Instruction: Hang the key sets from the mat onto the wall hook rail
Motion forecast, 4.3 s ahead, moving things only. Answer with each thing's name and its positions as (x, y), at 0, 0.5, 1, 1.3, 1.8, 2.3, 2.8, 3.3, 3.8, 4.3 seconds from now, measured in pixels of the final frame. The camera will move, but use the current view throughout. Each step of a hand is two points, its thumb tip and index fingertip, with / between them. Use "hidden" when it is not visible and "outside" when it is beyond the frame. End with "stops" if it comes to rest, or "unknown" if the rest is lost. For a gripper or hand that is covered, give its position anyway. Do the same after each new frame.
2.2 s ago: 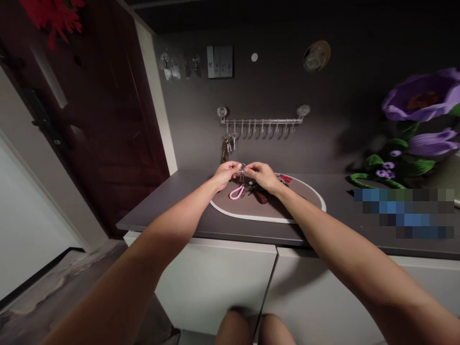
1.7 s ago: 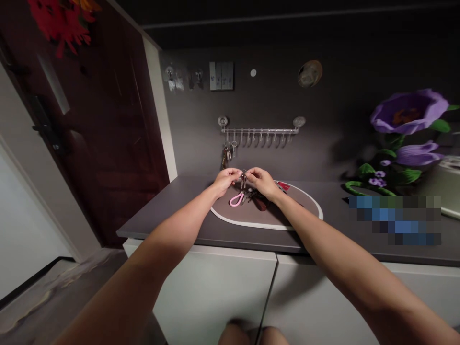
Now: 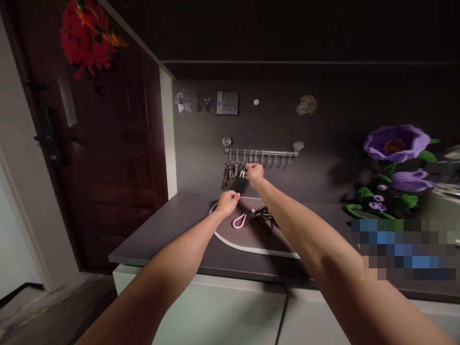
key set with pink loop strap: (241, 220) (241, 220) (241, 220) (241, 220) (241, 220) (247, 218) (243, 217) (243, 214) (244, 213) (248, 209)
left hand: (239, 194)/(239, 201) (240, 194)/(240, 201) (245, 200)/(244, 202) (248, 207)/(247, 208) (245, 214)/(247, 214) (244, 210)/(245, 212) (247, 203)/(247, 202) (249, 197)/(246, 196) stops

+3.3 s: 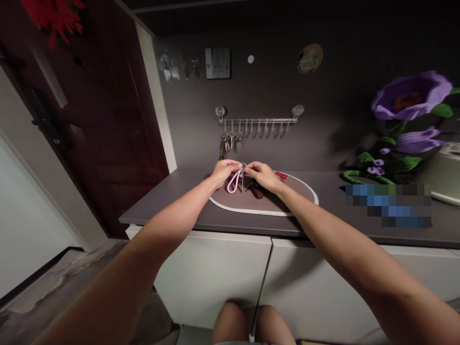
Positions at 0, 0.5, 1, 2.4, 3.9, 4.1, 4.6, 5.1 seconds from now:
key set with pink loop strap: (236, 180) (237, 180) (242, 177) (239, 144) (242, 147) stops
left hand: (244, 166)/(242, 165) (244, 165)/(242, 165) (243, 163)/(243, 163) (238, 166)/(240, 172) (250, 174)/(253, 174) (249, 177)/(254, 176) (249, 178)/(251, 180) (250, 169)/(251, 171)
right hand: (245, 169)/(246, 172) (247, 167)/(248, 168) (250, 162)/(251, 164) (250, 129)/(249, 135) (260, 160)/(257, 160) (260, 167)/(257, 166) (259, 171)/(255, 173) (256, 171)/(254, 173)

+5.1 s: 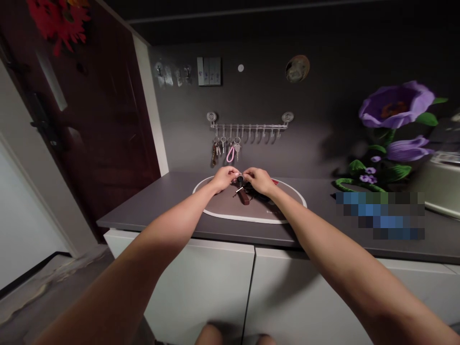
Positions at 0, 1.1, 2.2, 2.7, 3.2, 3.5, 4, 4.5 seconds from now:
small black-headed key set: (240, 181) (244, 175) (244, 141) (242, 144) stops
right hand: (245, 176)/(243, 178) (246, 170)/(246, 172) (248, 136)/(245, 138) (246, 140)/(244, 142) unknown

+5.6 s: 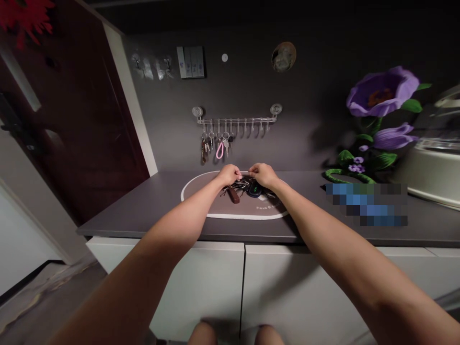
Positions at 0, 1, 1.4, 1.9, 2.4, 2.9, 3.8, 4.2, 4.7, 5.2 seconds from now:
bunch of black-headed keys: (244, 181) (241, 171) (241, 169) (244, 166) (243, 145) (239, 137) stops
left hand: (241, 178)/(241, 179) (240, 163)/(240, 164) (240, 161)/(241, 161) (242, 159)/(241, 159) (232, 159)/(235, 159) (232, 161)/(235, 162) (235, 167)/(237, 167) (238, 169)/(240, 170) (244, 173)/(243, 173) (246, 180)/(244, 182)
right hand: (250, 174)/(248, 173) (244, 167)/(243, 167) (245, 163)/(244, 164) (247, 160)/(247, 162) (246, 139)/(246, 142) (243, 130)/(241, 132) (243, 136)/(241, 138) (243, 137)/(241, 138) (244, 141)/(242, 141) (249, 163)/(247, 164)

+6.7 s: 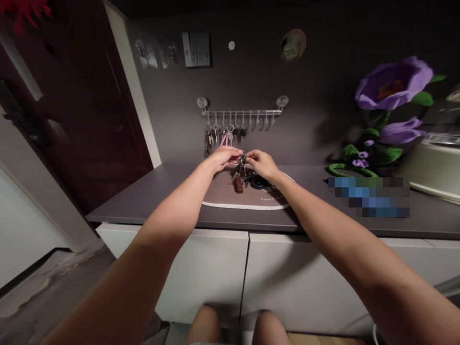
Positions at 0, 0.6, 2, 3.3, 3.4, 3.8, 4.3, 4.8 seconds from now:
key set with brown leather fob: (239, 178) (242, 175) (248, 140) stops
left hand: (241, 153)/(242, 153) (243, 150)/(243, 150) (238, 149)/(240, 148) (239, 154)/(241, 153) (240, 154)/(241, 153) (245, 162)/(246, 161) (250, 171)/(246, 175) (248, 173)/(247, 173)
right hand: (247, 159)/(245, 158) (246, 153)/(245, 153) (255, 118)/(256, 123) (252, 132)/(251, 130) (253, 133)/(252, 129) (254, 141)/(255, 132) (255, 160)/(254, 156) (252, 167)/(249, 165)

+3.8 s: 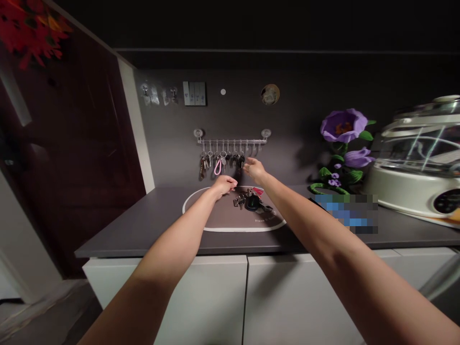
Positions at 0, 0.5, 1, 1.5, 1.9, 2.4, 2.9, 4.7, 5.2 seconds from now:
black and silver key set with tag: (239, 200) (239, 200) (239, 200) (237, 196) (237, 191) (238, 191) (239, 189) (246, 162) (246, 165)
left hand: (237, 185)/(238, 185) (242, 194)/(239, 197) (241, 195)/(240, 195) (236, 183)/(237, 183) (233, 178)/(233, 177) (233, 178)/(233, 176) (235, 177)/(236, 175) (240, 183)/(241, 186) (239, 183)/(240, 187)
right hand: (244, 166)/(245, 158) (246, 183)/(245, 179) (244, 189)/(241, 187) (242, 187)/(241, 187) (239, 187)/(238, 185) (241, 185)/(238, 183) (244, 178)/(243, 179) (250, 150)/(248, 153) (248, 154)/(247, 158)

